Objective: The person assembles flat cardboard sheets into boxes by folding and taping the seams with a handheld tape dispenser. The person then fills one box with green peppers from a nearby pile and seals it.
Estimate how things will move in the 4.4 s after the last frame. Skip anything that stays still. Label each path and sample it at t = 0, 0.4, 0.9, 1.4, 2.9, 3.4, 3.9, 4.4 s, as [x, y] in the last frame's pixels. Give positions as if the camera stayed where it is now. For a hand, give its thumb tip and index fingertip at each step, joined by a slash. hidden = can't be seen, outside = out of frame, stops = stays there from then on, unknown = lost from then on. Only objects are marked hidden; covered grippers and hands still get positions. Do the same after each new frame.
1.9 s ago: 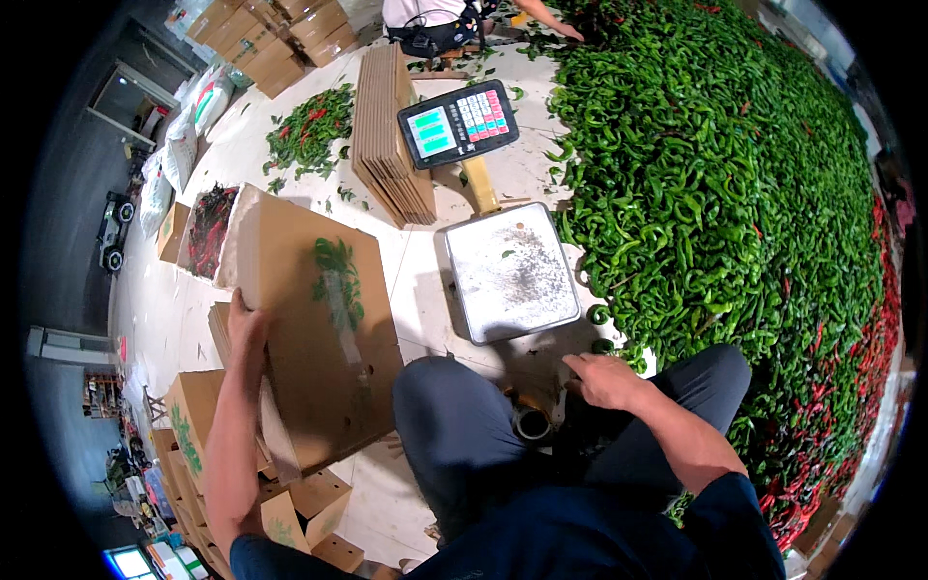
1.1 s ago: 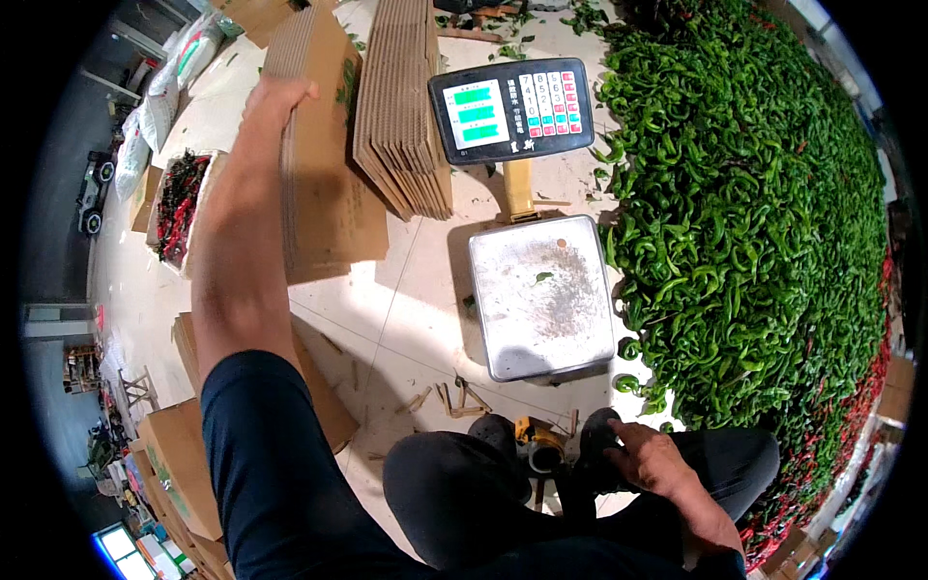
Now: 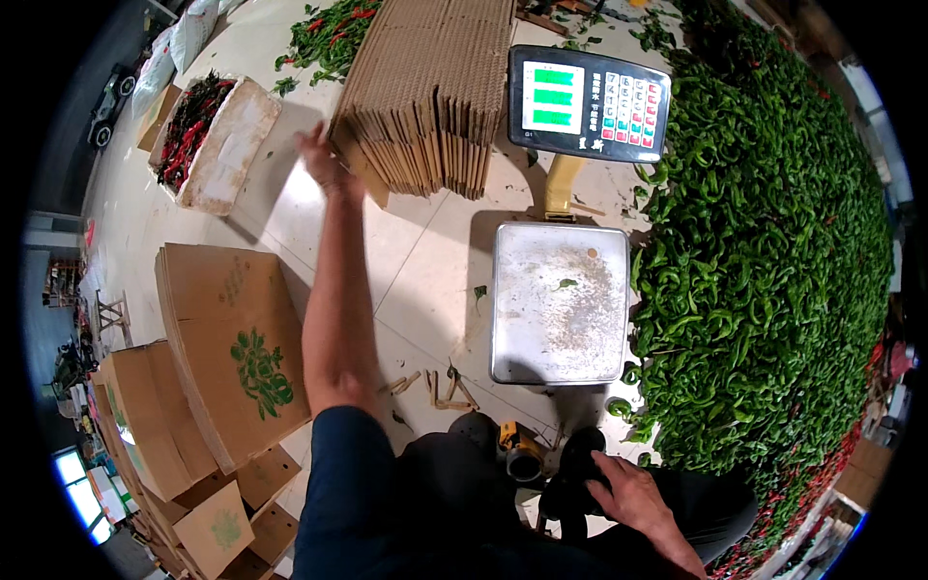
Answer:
bundle of flat cardboard boxes: [235, 348] [235, 348] [235, 339] [241, 338] [333, 341] [333, 336] [338, 356] [337, 354]
left hand: [289, 133]/[317, 119] [323, 194]/[318, 188] [228, 395]/[191, 384] [213, 356]/[207, 368] [298, 362]/[261, 328] [305, 352]/[265, 320] [275, 358]/[246, 329] [280, 362]/[253, 330]
right hand: [590, 488]/[598, 455] [591, 479]/[591, 447] [599, 455]/[596, 433] [607, 451]/[613, 427] [310, 429]/[344, 345] [328, 422]/[358, 355] [459, 380]/[479, 318] [399, 404]/[423, 319]

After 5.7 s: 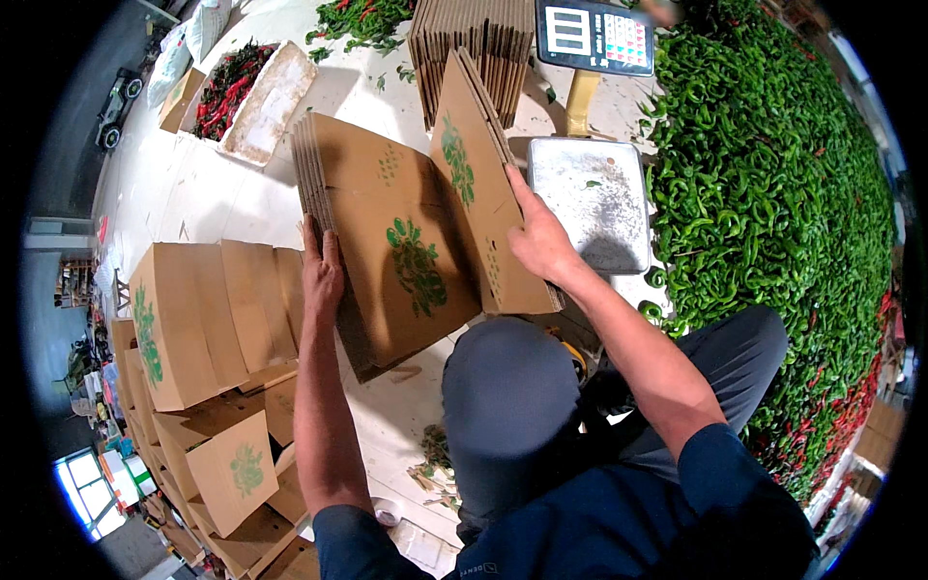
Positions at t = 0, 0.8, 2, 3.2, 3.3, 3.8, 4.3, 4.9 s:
bundle of flat cardboard boxes: [399, 232] [433, 187] [358, 228] [275, 254] [270, 259] [286, 215] [373, 160] [405, 178]
taped cardboard box with green print: [186, 322] [186, 322] [186, 322] [186, 322] [186, 322] [186, 322] [186, 322] [204, 304]
low pile of flat cardboard sheets: [273, 304] [273, 304] [273, 304] [273, 304] [273, 304] [273, 304] [273, 304] [294, 290]
left hand: [331, 232]/[309, 213] [473, 206]/[411, 176] [345, 237]/[307, 237] [282, 302]/[237, 284] [280, 309]/[232, 301] [349, 264]/[317, 254] [439, 227]/[412, 217] [275, 369]/[280, 360]
right hand: [519, 230]/[518, 165] [454, 276]/[466, 224] [553, 246]/[552, 229] [594, 297]/[585, 279] [584, 278]/[576, 262] [320, 246]/[353, 209] [388, 210]/[440, 134] [424, 193]/[454, 117]

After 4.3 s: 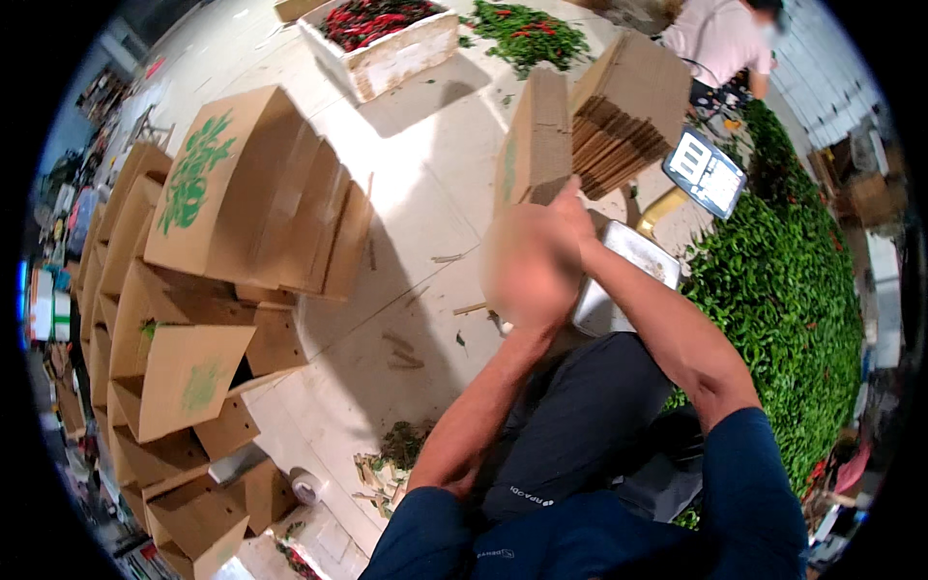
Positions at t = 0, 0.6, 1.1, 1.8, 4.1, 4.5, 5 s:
bundle of flat cardboard boxes: [534, 167] [539, 195] [540, 197] [546, 202] [526, 185] [491, 156] [476, 154]
taped cardboard box with green print: [232, 186] [241, 186] [226, 199] [248, 220] [385, 130] stops
low pile of flat cardboard sheets: [334, 235] [341, 229] [339, 233] [356, 245] [493, 260] stops
left hand: [567, 251]/[553, 231] [273, 291]/[278, 286] [259, 286]/[269, 283] [252, 273]/[269, 271] [504, 268]/[479, 243] [521, 259]/[467, 223] [486, 277]/[456, 254]
right hand: [515, 212]/[577, 179] [548, 217]/[599, 175] [560, 219]/[602, 182] [566, 225]/[614, 187] [521, 227]/[567, 180] [481, 193]/[525, 149] [494, 204]/[502, 169]

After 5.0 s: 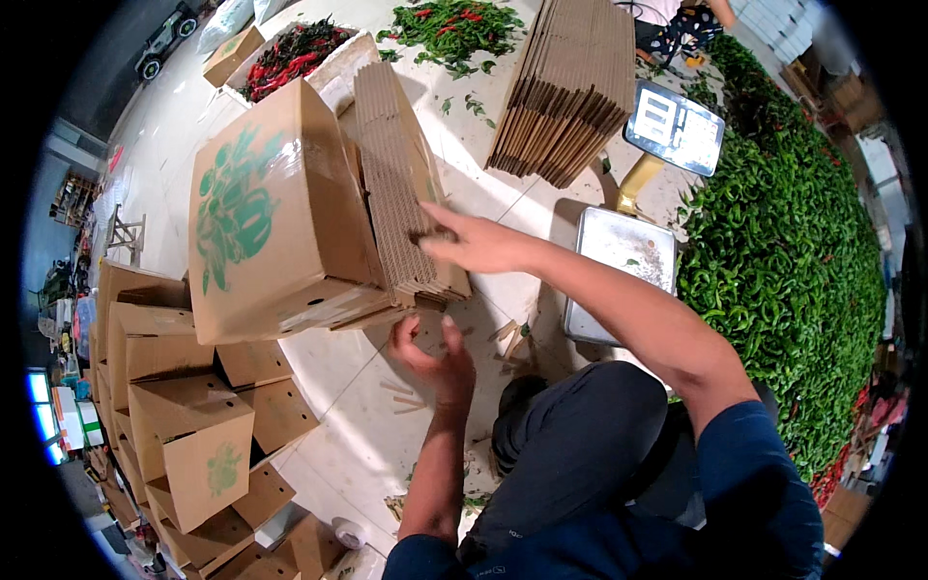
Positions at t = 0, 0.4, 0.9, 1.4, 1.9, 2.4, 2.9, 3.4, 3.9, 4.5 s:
thick stack of flat cardboard boxes: [566, 87] [566, 87] [566, 87] [566, 87] [566, 87] [576, 74] [564, 97] [503, 128] [512, 140] [499, 167]
bundle of flat cardboard boxes: [406, 188] [416, 170] [430, 185] [427, 189] [394, 170] stops
left hand: [447, 323]/[408, 309] [467, 255]/[434, 202] [431, 235]/[404, 188] [413, 249]/[391, 190] [507, 157]/[462, 121] [545, 72]/[527, 76] [516, 122]/[499, 116] [461, 181]/[453, 176] [490, 164]/[459, 155] [482, 230]/[421, 208]
right hand: [429, 248]/[434, 200] [617, 344]/[615, 314] [660, 359]/[659, 326] [685, 346]/[683, 308] [657, 305]/[654, 280] [602, 93]/[606, 118] [585, 137]/[597, 161] [567, 174]/[572, 189] [577, 130]/[541, 142] [558, 180]/[533, 191]

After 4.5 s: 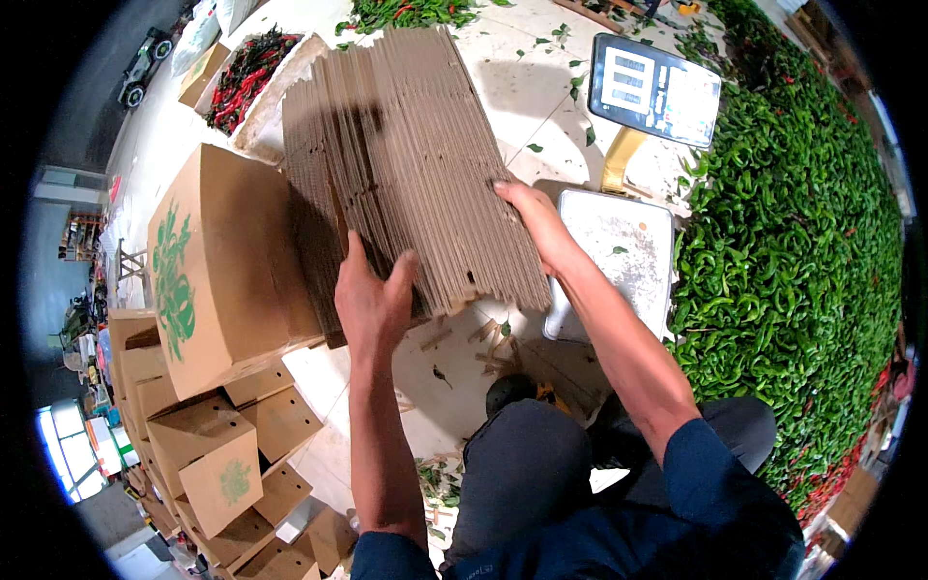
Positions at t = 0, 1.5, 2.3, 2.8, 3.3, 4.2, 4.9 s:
low pile of flat cardboard sheets: [400, 326] [400, 326] [400, 326] [400, 326] [400, 326] [400, 326] [333, 335]
single folding cardboard box: hidden hidden hidden hidden [534, 166] [534, 171] [482, 160]
left hand: [409, 257]/[351, 237] [514, 293]/[500, 220] [512, 287]/[503, 223] [520, 276]/[519, 221] [544, 267]/[556, 215] [521, 262]/[509, 243] [387, 316]/[388, 307]
right hand: [498, 181]/[483, 189] [607, 480]/[605, 485] [673, 454]/[668, 457] [670, 458]/[665, 460] [679, 440]/[674, 441] [564, 237]/[575, 214] [524, 238]/[507, 193]

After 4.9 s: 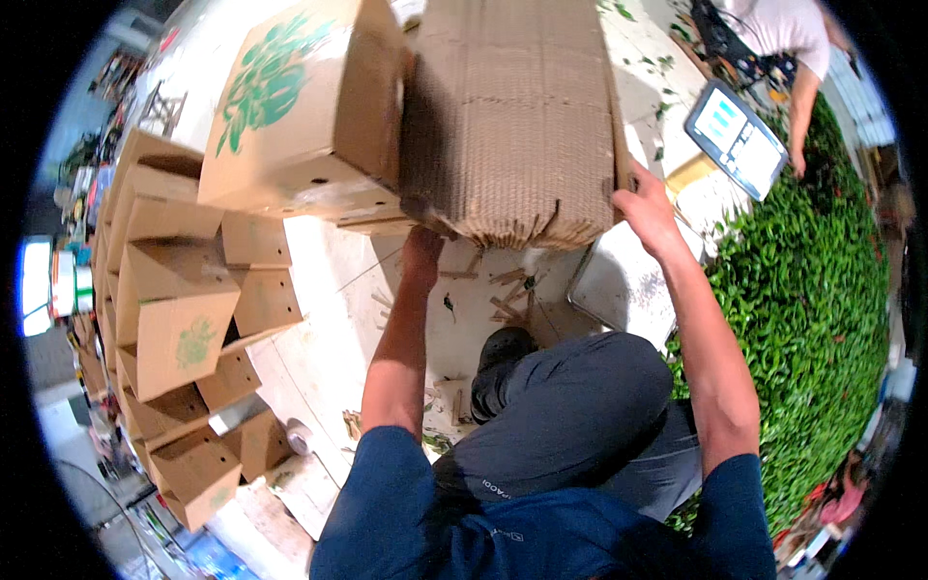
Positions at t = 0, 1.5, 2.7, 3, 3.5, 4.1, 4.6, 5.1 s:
thick stack of flat cardboard boxes: [522, 116] [546, 113] stops
taped cardboard box with green print: [312, 113] [338, 96] stops
low pile of flat cardboard sheets: [377, 222] [395, 217] stops
single folding cardboard box: [618, 123] [632, 131] [721, 339] [735, 315] [733, 283] [732, 285] [729, 285] [738, 289]
left hand: [439, 225]/[441, 219] [474, 297]/[475, 301] [697, 206]/[661, 162] [697, 229]/[673, 171] [722, 198]/[722, 151] [700, 236]/[744, 206] [699, 235]/[743, 200] [702, 240]/[742, 215]
right hand: [624, 197]/[621, 159] [645, 179]/[647, 184] [765, 400]/[733, 401] [784, 368]/[770, 378] [741, 327]/[749, 300] [774, 305]/[782, 302] [772, 279]/[776, 268] [721, 426]/[721, 416]

